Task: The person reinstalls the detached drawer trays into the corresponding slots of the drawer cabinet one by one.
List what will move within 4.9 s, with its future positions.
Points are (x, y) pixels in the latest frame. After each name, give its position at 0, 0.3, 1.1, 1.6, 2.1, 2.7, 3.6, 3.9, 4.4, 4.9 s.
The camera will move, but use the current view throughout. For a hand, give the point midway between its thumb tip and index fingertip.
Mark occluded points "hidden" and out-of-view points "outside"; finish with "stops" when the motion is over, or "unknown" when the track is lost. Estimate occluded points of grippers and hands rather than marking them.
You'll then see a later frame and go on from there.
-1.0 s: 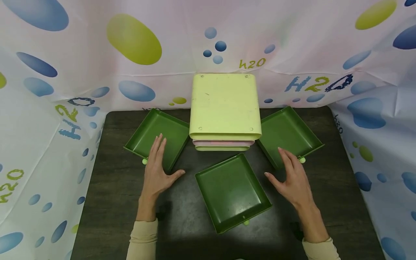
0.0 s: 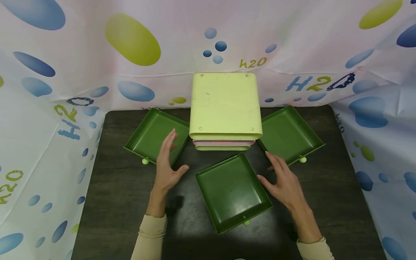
left hand: (181, 149) (186, 146) (190, 141) (190, 140) (190, 133) (190, 129) (191, 125) stops
right hand: (263, 167) (261, 166) (255, 169) (253, 169) (251, 173) (252, 173) (254, 176) (255, 176) (256, 177) (261, 176)

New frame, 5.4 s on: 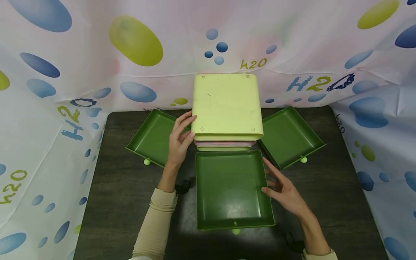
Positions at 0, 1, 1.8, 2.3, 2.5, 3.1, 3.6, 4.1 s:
dark green drawer tray with knob: (233, 189) (232, 180) (230, 173) (230, 171) (229, 170) (231, 169) (230, 164) (229, 162)
right hand: (263, 175) (265, 170) (264, 162) (263, 159) (263, 158) (262, 160) (260, 159) (262, 155)

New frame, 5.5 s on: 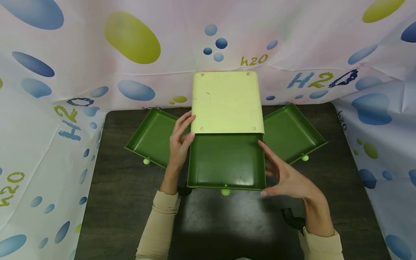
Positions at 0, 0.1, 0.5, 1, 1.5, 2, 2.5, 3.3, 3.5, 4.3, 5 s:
dark green drawer tray with knob: (227, 159) (227, 157) (227, 154) (229, 151) (228, 149) (228, 147) (228, 146) (228, 143) (228, 142) (227, 139) (226, 137)
right hand: (261, 165) (261, 164) (262, 162) (263, 157) (262, 157) (261, 159) (263, 155) (263, 145) (263, 143) (262, 134) (261, 130)

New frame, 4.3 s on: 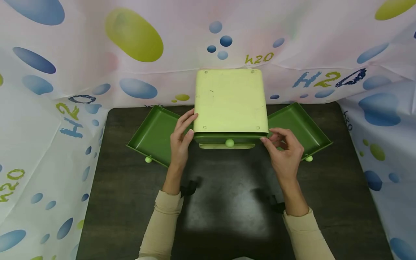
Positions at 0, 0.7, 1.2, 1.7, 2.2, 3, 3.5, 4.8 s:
right hand: (266, 134) (266, 131) (267, 131) (266, 130) (266, 129) (285, 127) (292, 127) (305, 132)

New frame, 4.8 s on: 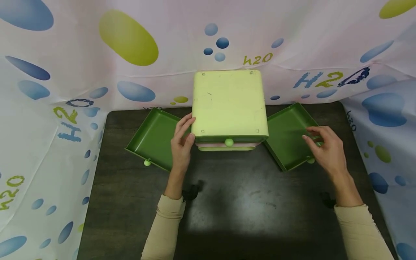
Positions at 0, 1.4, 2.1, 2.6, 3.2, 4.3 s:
right hand: (306, 133) (311, 133) (315, 126) (315, 125) (313, 126) (312, 127)

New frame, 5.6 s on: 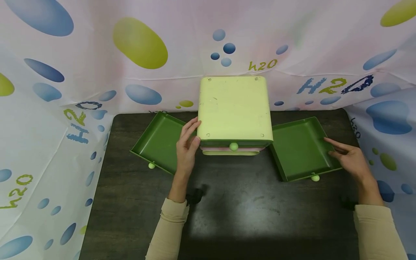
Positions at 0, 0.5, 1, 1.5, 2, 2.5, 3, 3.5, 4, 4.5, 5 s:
dark green drawer tray with knob: (304, 149) (306, 152) (309, 159) (308, 164) (310, 167) (306, 171) (303, 175) (298, 183) (292, 186) (276, 187) (274, 186)
right hand: (327, 143) (330, 146) (333, 153) (337, 162) (340, 170) (338, 177) (336, 182) (330, 189) (324, 193) (307, 193) (303, 194)

